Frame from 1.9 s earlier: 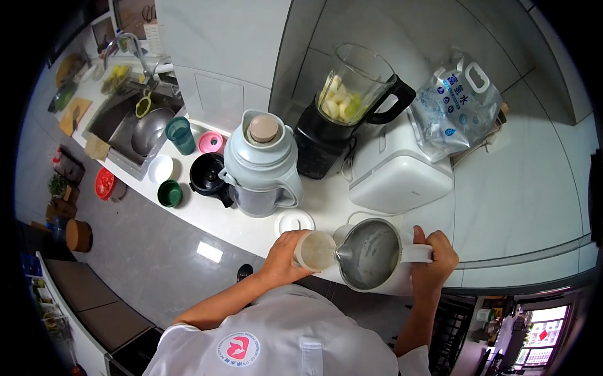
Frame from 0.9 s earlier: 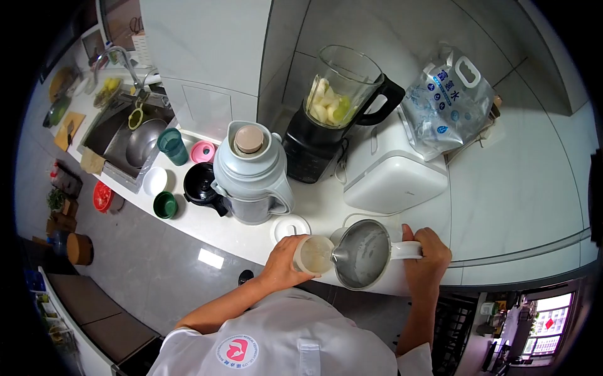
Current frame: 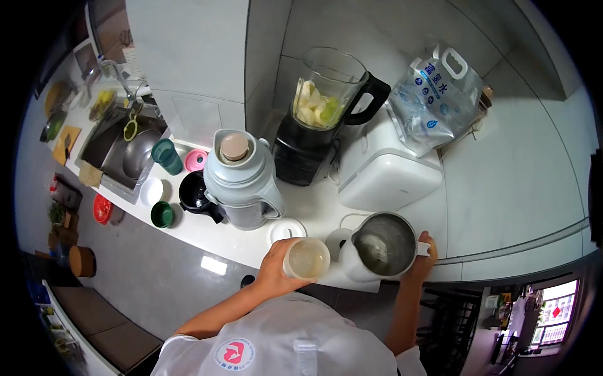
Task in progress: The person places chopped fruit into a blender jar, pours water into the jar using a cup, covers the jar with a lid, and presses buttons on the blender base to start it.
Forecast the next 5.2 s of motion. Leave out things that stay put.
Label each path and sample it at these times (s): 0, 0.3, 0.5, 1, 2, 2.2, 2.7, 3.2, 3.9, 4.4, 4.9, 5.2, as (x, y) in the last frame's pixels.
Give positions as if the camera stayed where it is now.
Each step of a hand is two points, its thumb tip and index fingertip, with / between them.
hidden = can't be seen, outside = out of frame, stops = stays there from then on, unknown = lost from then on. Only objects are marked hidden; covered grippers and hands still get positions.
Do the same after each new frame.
translucent plastic cup: (306, 259) (300, 261) (299, 259) (302, 258) (309, 255) (310, 255) (344, 246) (377, 240) (315, 263) (104, 288) (54, 180) (83, 135)
white electric kettle: (380, 247) (371, 238) (368, 237) (364, 237) (365, 244) stops
left hand: (313, 280)/(302, 241) (310, 282)/(295, 242) (310, 282)/(294, 240) (315, 281)/(298, 238) (318, 270)/(308, 234) (316, 267)/(307, 231) (347, 271)/(342, 227) (367, 258)/(383, 220) (318, 288)/(307, 239) (116, 302)/(99, 281) (48, 182)/(58, 167) (89, 143)/(79, 131)
right hand: (423, 233)/(416, 249) (414, 237)/(405, 240) (411, 237)/(403, 238) (405, 239)/(397, 240) (398, 251)/(398, 246) (397, 251)/(399, 245) (396, 250)/(395, 247) (391, 253)/(391, 247) (390, 268)/(395, 264) (217, 287)/(220, 282) (132, 248)/(135, 242) (114, 181)/(117, 167)

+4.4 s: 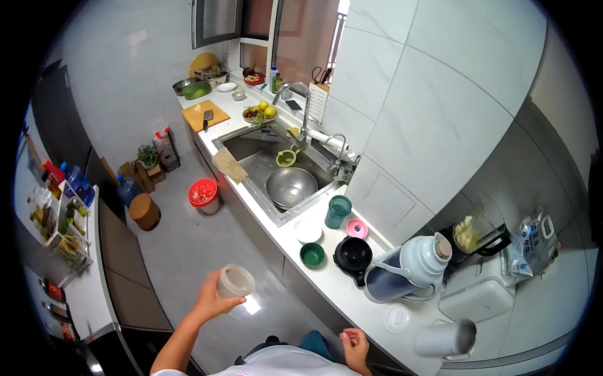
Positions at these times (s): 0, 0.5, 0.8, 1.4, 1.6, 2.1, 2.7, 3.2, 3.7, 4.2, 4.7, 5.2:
translucent plastic cup: (235, 282) (235, 149) (264, 134) (308, 146) (312, 146) (316, 152) (317, 158) (313, 162) (311, 165) (309, 165) (308, 168) (307, 170)
left hand: (245, 303)/(228, 272) (230, 145)/(240, 141) (267, 146)/(261, 126) (307, 153)/(309, 141) (310, 153)/(313, 141) (312, 160)/(317, 145) (314, 167)/(318, 151) (311, 170)/(314, 155) (308, 173)/(311, 158) (307, 173)/(310, 160) (305, 176)/(308, 162) (305, 178)/(307, 165)
right hand: (344, 334)/(347, 331) (285, 267)/(289, 264) (289, 200)/(298, 191) (311, 170)/(332, 165) (309, 171)/(325, 166) (298, 184)/(301, 185) (288, 197)/(289, 198) stops

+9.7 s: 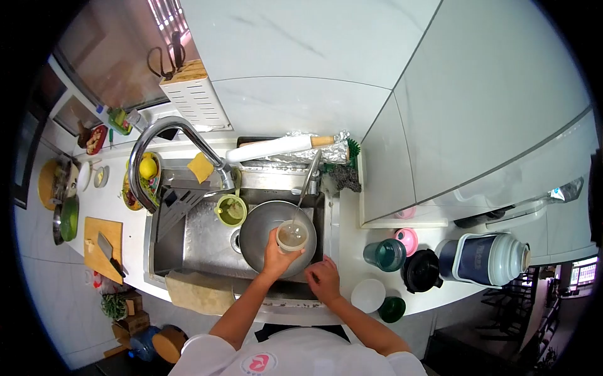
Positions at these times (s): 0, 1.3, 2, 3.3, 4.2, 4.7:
translucent plastic cup: (291, 237) (292, 233) (294, 232) (314, 275) (483, 353) (548, 295)
left hand: (303, 249)/(285, 229) (294, 248)/(281, 221) (286, 199)/(288, 188) (293, 225)/(295, 209) (405, 363)/(407, 357) (449, 351)/(453, 344)
right hand: (307, 274)/(308, 273) (284, 250)/(302, 230) (288, 248)/(304, 229) (300, 293)/(326, 263) outside/(485, 348) (540, 312)/(551, 290)

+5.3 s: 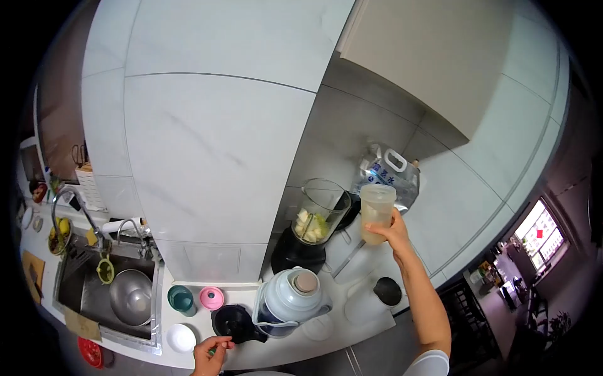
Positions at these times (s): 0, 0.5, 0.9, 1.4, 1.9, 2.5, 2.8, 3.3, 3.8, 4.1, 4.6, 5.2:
translucent plastic cup: (377, 213) (368, 199) (368, 193) (367, 188) (391, 207) (341, 300) stops
left hand: (227, 344)/(232, 341) (254, 348)/(255, 343) (255, 351)/(256, 347) (260, 347)/(261, 343) (270, 344)/(269, 340) (304, 342)/(302, 338) (302, 351)/(300, 349) (305, 357)/(303, 353) (271, 366)/(272, 363) (251, 368)/(253, 365) outside outside
right hand: (369, 226)/(381, 207) (372, 217)/(379, 193) (378, 212)/(381, 183) (382, 200)/(379, 174) (388, 223)/(385, 207) (331, 312)/(341, 299) (328, 305)/(342, 295) (325, 327)/(339, 315) (318, 329)/(334, 319) (321, 330)/(331, 323) (326, 328)/(329, 324) (328, 329)/(330, 326)

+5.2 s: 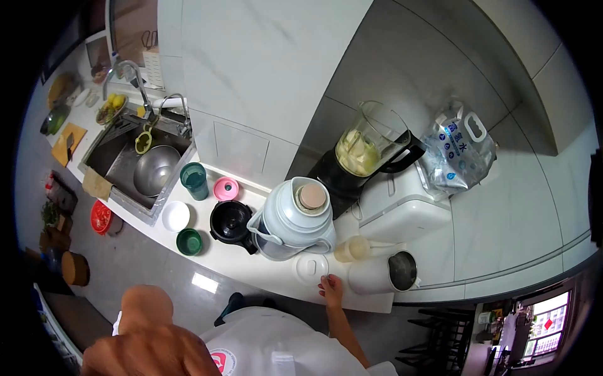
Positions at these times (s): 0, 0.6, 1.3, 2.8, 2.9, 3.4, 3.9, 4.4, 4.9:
round white kettle lid: (312, 268) (311, 267) (312, 278) (408, 271) (403, 270) (402, 267) (399, 268) (403, 266) (391, 269)
right hand: (322, 277)/(328, 276) (322, 277)/(326, 275) (323, 286)/(325, 287) (411, 274)/(421, 267) (407, 273)/(417, 265) (405, 271)/(415, 263) (404, 271)/(412, 264) (408, 274)/(421, 264) (331, 281)/(345, 270)

